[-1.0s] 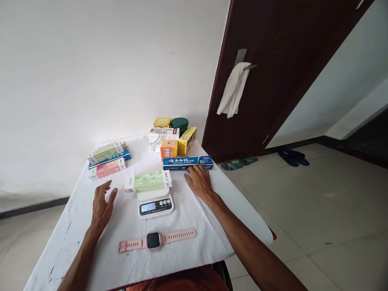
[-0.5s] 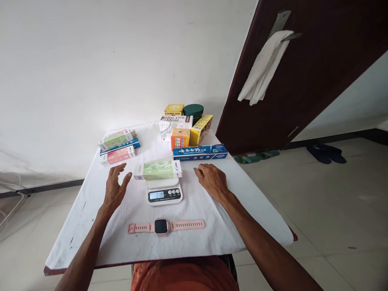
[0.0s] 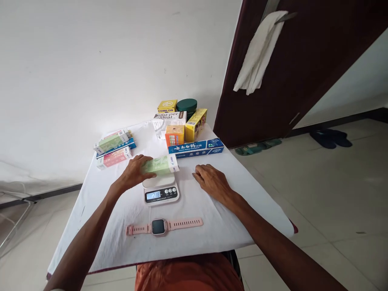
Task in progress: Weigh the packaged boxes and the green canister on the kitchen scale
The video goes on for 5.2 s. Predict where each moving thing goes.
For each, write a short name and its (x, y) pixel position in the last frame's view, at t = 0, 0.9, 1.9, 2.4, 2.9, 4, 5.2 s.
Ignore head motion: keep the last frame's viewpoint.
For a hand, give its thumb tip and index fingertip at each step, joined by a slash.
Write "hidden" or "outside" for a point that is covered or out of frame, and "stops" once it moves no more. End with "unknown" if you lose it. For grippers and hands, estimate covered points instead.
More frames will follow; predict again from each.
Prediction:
green and white toothpaste box: (157, 167) (194, 146) stops
pink and white toothpaste box: (114, 158) (114, 158) (119, 156) (117, 163) (150, 168) (155, 171) (195, 134)
left hand: (154, 172)/(153, 159) (171, 147)/(167, 133) (124, 160)/(118, 153) (117, 170)/(117, 159) (147, 175)/(149, 160) (127, 167)/(128, 163) (193, 140)/(186, 131)

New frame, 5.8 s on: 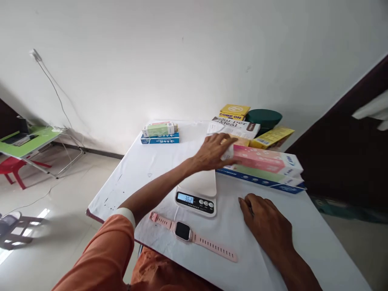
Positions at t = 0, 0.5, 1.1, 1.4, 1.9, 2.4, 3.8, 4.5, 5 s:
green and white toothpaste box: (158, 129) (162, 129) (191, 154) (204, 173) (202, 172) (202, 172) (262, 135) stops
left hand: (239, 160)/(237, 141) (160, 134)/(161, 128) (184, 156)/(185, 149) (202, 175)/(204, 168) (170, 153)/(170, 146) (201, 175)/(203, 155) (248, 139)/(253, 133) (164, 132)/(162, 122) (163, 128)/(160, 121)
right hand: (242, 200)/(247, 208) (243, 198)/(246, 205) (244, 196)/(245, 203) (244, 197)/(244, 202) (243, 198)/(244, 204) (243, 197)/(244, 202) (245, 197)/(244, 200) (245, 196)/(248, 205) (247, 195)/(249, 204)

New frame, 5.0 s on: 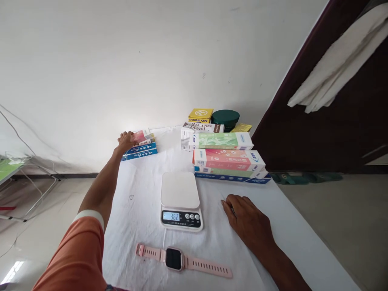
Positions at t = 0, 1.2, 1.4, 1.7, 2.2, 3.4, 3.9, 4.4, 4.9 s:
pink and white toothpaste box: (137, 137) (181, 191) (180, 188) (185, 184) (235, 150) stops
blue toothpaste box: (139, 151) (139, 151) (139, 151) (139, 151) (139, 151) (136, 162) (138, 166) (182, 189) (181, 192)
left hand: (137, 142)/(133, 135) (171, 181)/(168, 161) (178, 197)/(178, 177) (180, 192)/(178, 177) (231, 155)/(226, 140) (127, 174)/(125, 165) (132, 175)/(128, 165) (171, 197)/(171, 182) (171, 193)/(169, 168)

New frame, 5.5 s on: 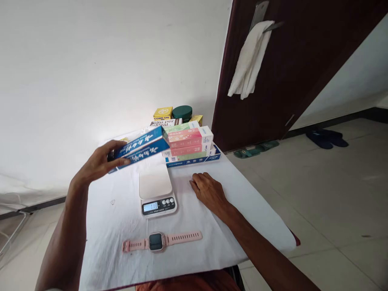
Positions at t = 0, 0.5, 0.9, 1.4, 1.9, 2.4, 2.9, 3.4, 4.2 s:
blue toothpaste box: (139, 149) (169, 118) stops
white and blue soap box: (106, 150) (106, 150) (106, 150) (106, 150) (106, 150) (110, 150) (134, 172) (153, 179) (154, 178)
left hand: (130, 159)/(128, 146) (166, 123)/(162, 117) (130, 134)/(127, 127) (122, 156)/(115, 146) (120, 161)/(116, 158) (114, 156)/(109, 151) (135, 179)/(134, 166) (150, 180)/(148, 163) (156, 186)/(154, 173)

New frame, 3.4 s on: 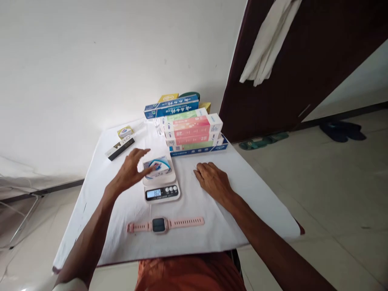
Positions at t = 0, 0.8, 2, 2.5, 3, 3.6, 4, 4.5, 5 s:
black and white R&O box: (120, 148) (120, 148) (122, 147) (143, 165) (155, 168) (155, 168) (156, 168) (181, 108) (183, 109)
white and blue soap box: (157, 167) (158, 166) (211, 166) stops
left hand: (154, 168)/(152, 152) (160, 174)/(158, 162) (123, 152)/(118, 149) (135, 174)/(134, 164) (136, 166)/(130, 155) (131, 167)/(127, 160) (149, 174)/(146, 165) (175, 116)/(173, 108) (135, 123)/(128, 116)
right hand: (196, 170)/(198, 174) (199, 168)/(200, 172) (193, 190)/(203, 197) (193, 187)/(201, 195) (194, 185)/(202, 193) (194, 186)/(201, 193) (196, 184)/(201, 192) stops

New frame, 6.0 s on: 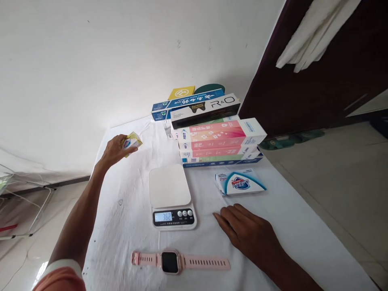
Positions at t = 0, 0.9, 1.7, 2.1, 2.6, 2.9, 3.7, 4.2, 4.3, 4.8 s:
pink and white toothpaste box: (219, 135) (219, 135) (219, 135) (219, 135) (219, 135) (219, 135) (222, 136) (167, 179) (165, 181) (162, 183)
white and yellow soap box: (130, 143) (165, 179) (166, 179) (245, 183) (239, 176) stops
left hand: (136, 148)/(130, 140) (123, 180)/(130, 174) (166, 190)/(159, 172) (241, 197)/(230, 170) (230, 185)/(221, 162) (196, 143)/(191, 127) (217, 148)/(209, 127) (164, 190)/(162, 175) (163, 189)/(161, 175) (118, 181)/(117, 173)
right hand: (217, 210)/(226, 223) (215, 213)/(223, 222) (215, 209)/(221, 217) (215, 208)/(217, 212) (226, 202)/(233, 203) (230, 201)/(234, 197) (228, 202)/(229, 191) (228, 203)/(230, 188) (228, 204)/(229, 189) (227, 205)/(229, 191)

